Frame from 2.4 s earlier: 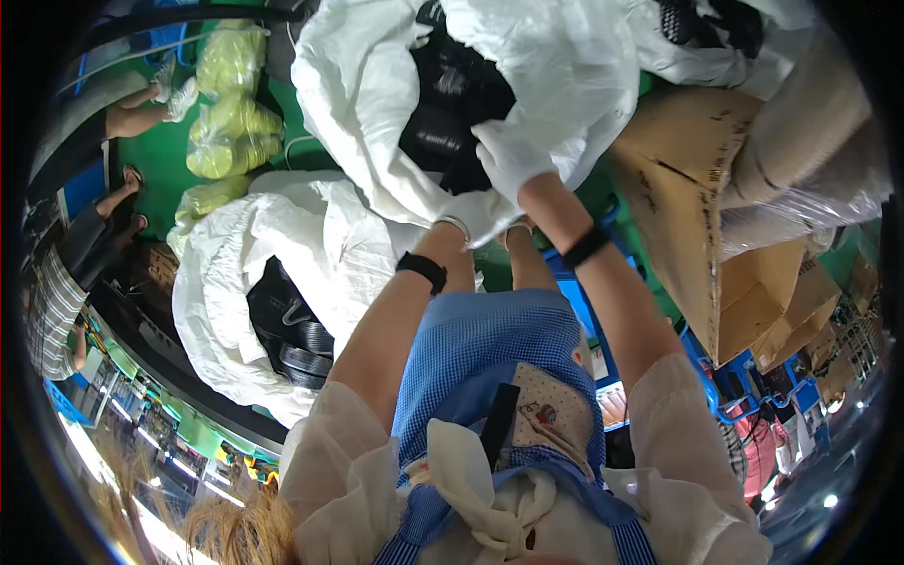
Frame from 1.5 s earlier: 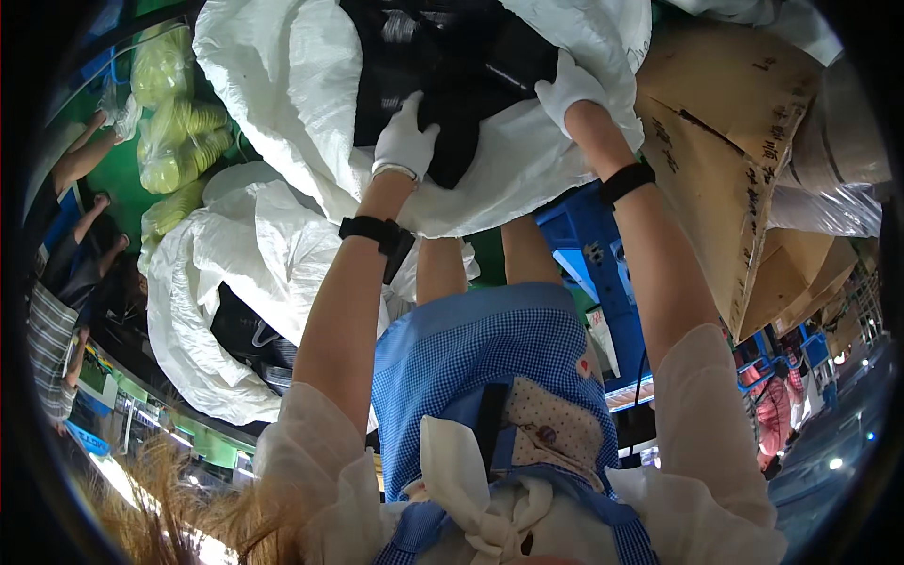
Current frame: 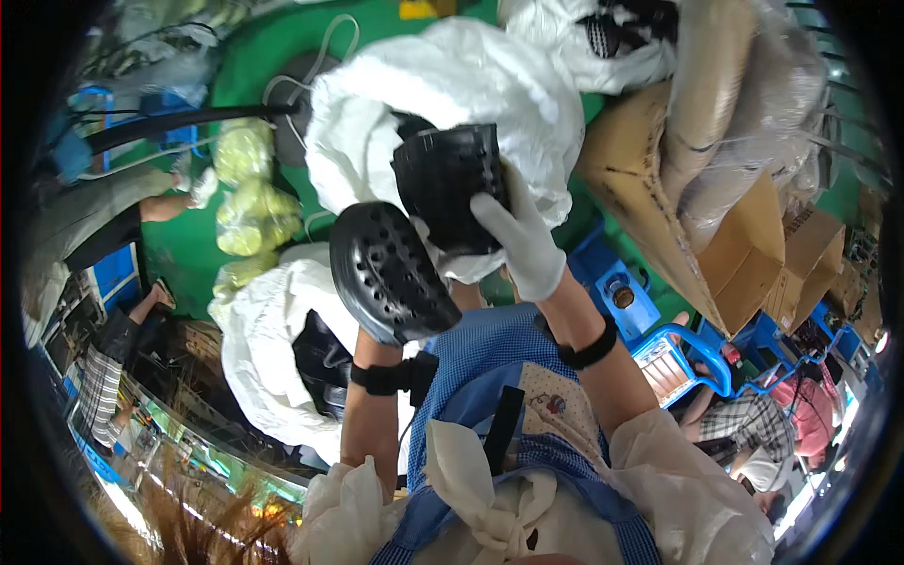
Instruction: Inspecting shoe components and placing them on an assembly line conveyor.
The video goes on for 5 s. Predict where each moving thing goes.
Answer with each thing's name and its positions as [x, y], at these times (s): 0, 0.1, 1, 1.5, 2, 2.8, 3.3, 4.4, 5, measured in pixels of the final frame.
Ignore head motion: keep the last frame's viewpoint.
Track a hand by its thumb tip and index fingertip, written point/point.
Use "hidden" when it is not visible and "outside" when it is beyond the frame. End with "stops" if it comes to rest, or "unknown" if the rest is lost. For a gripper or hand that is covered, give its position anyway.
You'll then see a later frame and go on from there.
stack of black perforated shoe inserts: [391, 271] [359, 310] [344, 536] outside outside [537, 552] [566, 513] [563, 525] [556, 528]
stack of black perforated shoe inserts: [451, 188] [429, 213] [437, 481] [372, 562] outside [483, 553] [517, 526] [529, 525] [524, 522]
left hand: [419, 254]/[411, 228] [372, 290]/[393, 250] [302, 485]/[309, 474] [372, 549]/[350, 542] outside [541, 549]/[535, 540] [566, 509]/[563, 499] [564, 511]/[560, 516] [559, 514]/[558, 516]
right hand: [473, 201]/[481, 158] [459, 236]/[472, 164] [527, 471]/[419, 469] outside/[378, 547] outside/[368, 560] [468, 560]/[475, 546] [514, 533]/[503, 520] [531, 524]/[513, 524] [524, 522]/[507, 521]

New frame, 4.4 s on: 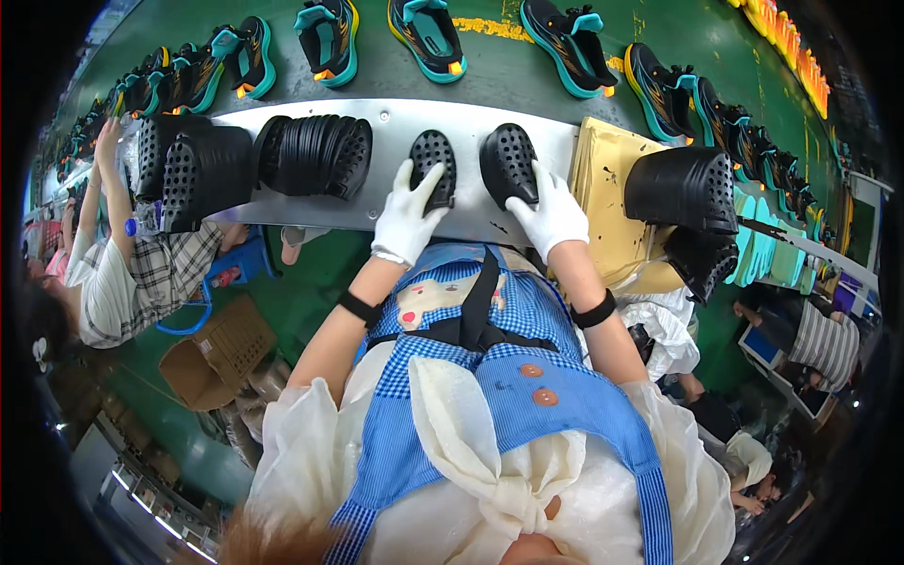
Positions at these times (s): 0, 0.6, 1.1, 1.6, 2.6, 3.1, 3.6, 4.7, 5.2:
stack of black perforated shoe inserts: [432, 167] [450, 164] [440, 131] [440, 131] [462, 170] [476, 172] [481, 176] [485, 177] [477, 157]
stack of black perforated shoe inserts: [508, 165] [517, 163] [524, 167] [539, 176] [537, 158] stops
black and teal sneaker: [251, 58] [251, 58] [251, 58] [251, 58] [251, 58] [251, 58] [263, 38] [353, 4] [353, 4]
black and teal sneaker: [328, 38] [328, 38] [328, 38] [328, 38] [328, 38] [328, 38] [307, 47] [392, 2] [392, 2]
black and teal sneaker: hidden hidden hidden hidden [193, 74] [193, 74] [193, 74] [200, 71] [174, 83]
left hand: [441, 210]/[437, 168] [450, 208]/[441, 162] [499, 146]/[500, 134] [530, 153]/[539, 155] [454, 168]/[427, 151] [371, 84]/[364, 71] [286, 55]/[284, 55] [177, 80]/[153, 103] [340, 4]/outside
right hand: [510, 203]/[539, 162] [522, 196]/[549, 171] [513, 195]/[555, 163] [550, 207]/[534, 182] [473, 210]/[479, 163] [496, 221]/[500, 189] [502, 235]/[510, 203] [506, 242]/[513, 203] [484, 222]/[495, 181]

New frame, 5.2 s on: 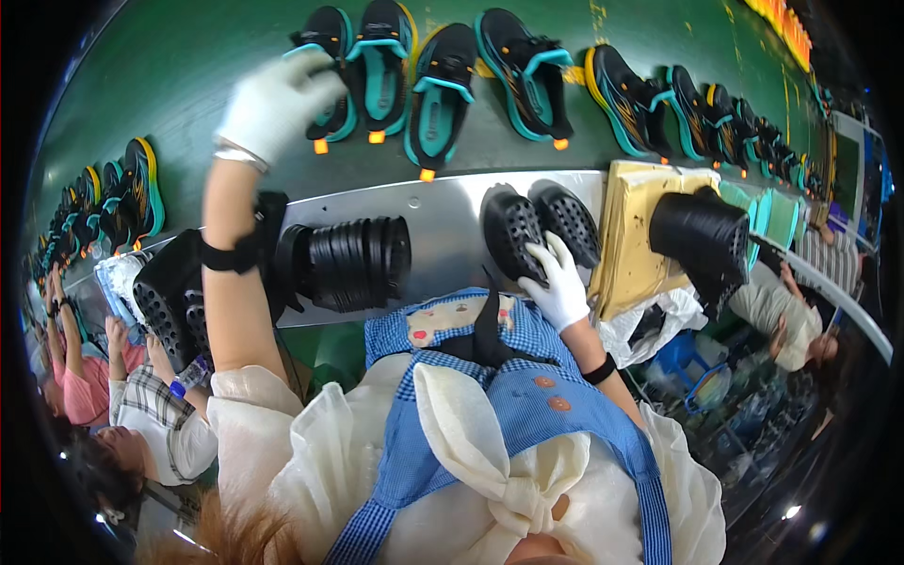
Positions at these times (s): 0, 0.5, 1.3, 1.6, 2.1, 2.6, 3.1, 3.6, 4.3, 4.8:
long stack of black shoe inserts: [346, 263] [346, 263] [346, 263] [346, 263] [346, 263] [346, 263] [346, 263] [353, 268] [316, 275] [298, 285]
black and teal sneaker: [326, 71] [373, 79] [367, 94] [367, 94] [354, 90] [350, 91] [328, 135] stops
black and teal sneaker: [381, 66] [440, 67] [397, 82] stops
black perforated shoe insert: hidden hidden [486, 280] [430, 200] [375, 106] hidden hidden hidden hidden hidden
left hand: [316, 86]/[311, 61] [467, 133]/[448, 111] [438, 203]/[454, 206] [376, 150]/[396, 153] [404, 166]/[390, 143] [415, 161]/[401, 149] [355, 173]/[356, 138] [314, 261]/[300, 254] [335, 300]/[291, 278] [367, 295]/[339, 267]
right hand: [525, 284]/[531, 247] [514, 268]/[522, 232] [500, 318]/[519, 276] [452, 235]/[476, 217] [385, 115]/[401, 111] [362, 121]/[377, 115] [369, 158]/[393, 154] [389, 272]/[383, 268] [387, 292]/[395, 279] [604, 252]/[602, 231]

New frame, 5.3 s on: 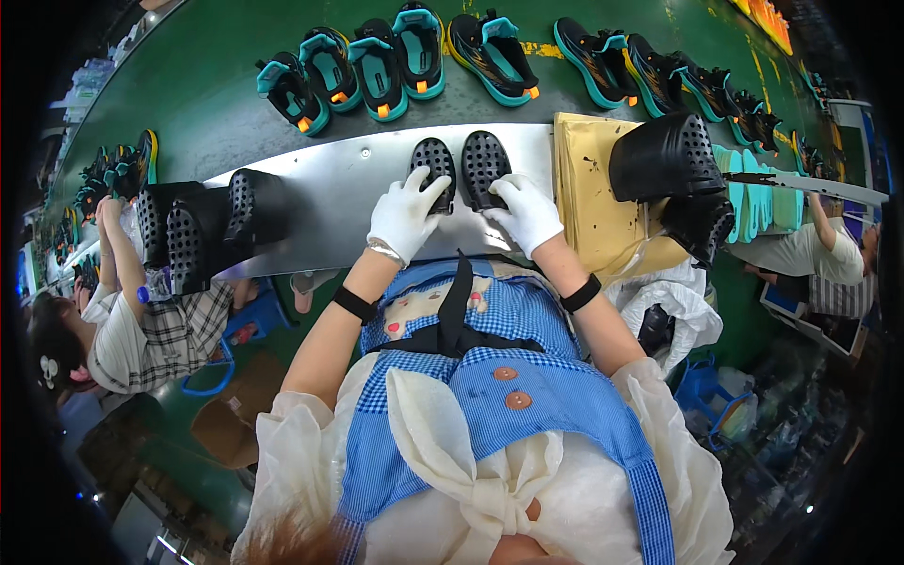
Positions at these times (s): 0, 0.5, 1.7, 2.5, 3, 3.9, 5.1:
stack of black perforated shoe inserts: [432, 172] hidden [438, 186] [438, 186] [438, 186] [436, 176] [453, 185]
black and teal sneaker: [331, 68] [331, 68] [307, 63] [298, 64] [280, 66] [258, 78] [258, 78]
black and teal sneaker: [377, 69] [377, 69] [377, 69] [377, 69] [354, 69] [405, 67] [390, 55]
black and teal sneaker: [420, 49] [420, 49] [420, 49] [420, 49] [386, 30] [415, 21] [415, 21]
black perforated shoe insert: hidden [424, 164] [315, 71] hidden hidden hidden hidden
left hand: [438, 219]/[447, 181] [403, 150]/[444, 146] [340, 108]/[335, 104] [335, 109]/[337, 108] [328, 107]/[315, 79] [411, 219]/[409, 198] [403, 121]/[405, 101]
right hand: [495, 211]/[497, 191] [459, 217]/[459, 180] [315, 74]/[342, 76] [299, 81]/[315, 81] [391, 111]/[401, 101] [453, 217]/[446, 183] [422, 82]/[441, 89]

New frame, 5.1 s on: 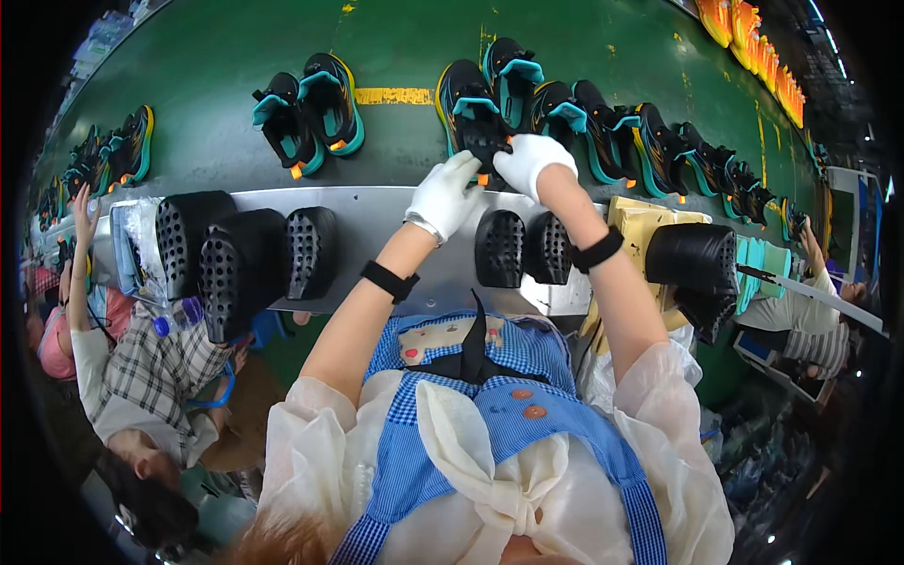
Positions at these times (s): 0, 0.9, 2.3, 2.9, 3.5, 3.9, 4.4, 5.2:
stack of black perforated shoe inserts: [499, 249] [499, 249] [499, 249] [499, 249] [499, 249] [499, 249] [499, 249] [522, 248]
black and teal sneaker: [470, 113] [456, 101] [388, 114] stops
black and teal sneaker: [511, 82] [511, 82] [511, 82] [511, 82] [472, 72] [464, 86] [462, 81] [439, 105]
black perforated shoe insert: hidden hidden [551, 270] [513, 200] [478, 89] hidden hidden hidden
left hand: [474, 186]/[478, 165] [477, 169]/[467, 169] [537, 258]/[537, 241] [507, 195]/[512, 185] [479, 143]/[470, 132] [481, 165]/[475, 163] [470, 161]/[465, 161] [484, 247]/[479, 227]
right hand: [505, 156]/[513, 160] [461, 122]/[459, 121] [579, 314]/[584, 294] [527, 247]/[547, 240] [487, 101]/[504, 122] [461, 117]/[472, 120] [455, 117]/[467, 116] [524, 289]/[531, 253]

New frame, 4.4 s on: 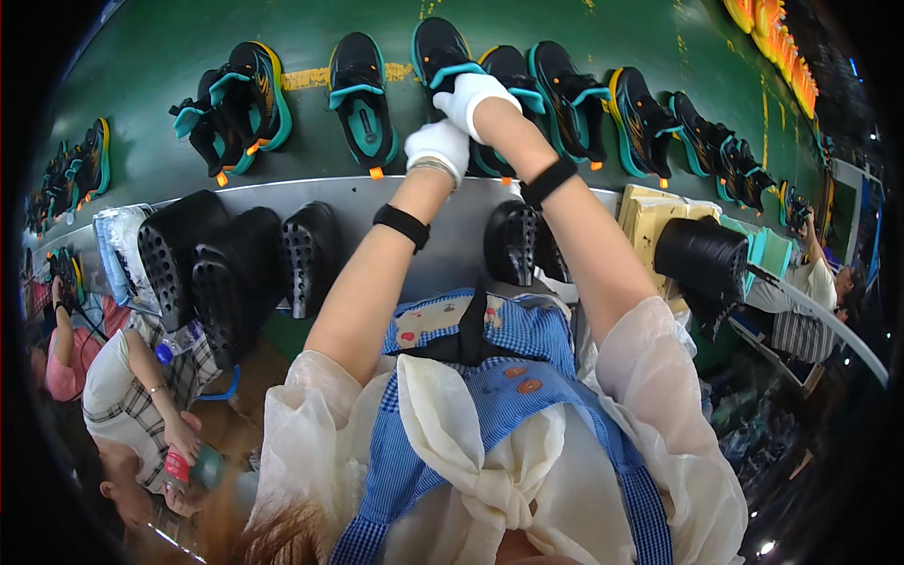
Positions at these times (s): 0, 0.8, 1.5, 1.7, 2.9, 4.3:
black and teal sneaker: [445, 64] [419, 96] stops
black and teal sneaker: [507, 99] [507, 99] [507, 99] [507, 99] [462, 76] [433, 89]
black perforated shoe insert: hidden hidden [500, 269] [501, 203] hidden hidden
left hand: [456, 146]/[451, 145] [473, 243]/[467, 221] [490, 222]/[489, 212] [471, 183]/[466, 175] [477, 153]/[475, 149] [567, 255]/[570, 240]
right hand: [438, 102]/[452, 98] [514, 282]/[522, 247] [509, 306]/[516, 283] [514, 237]/[530, 233] [461, 96]/[469, 94] [586, 327]/[595, 309]

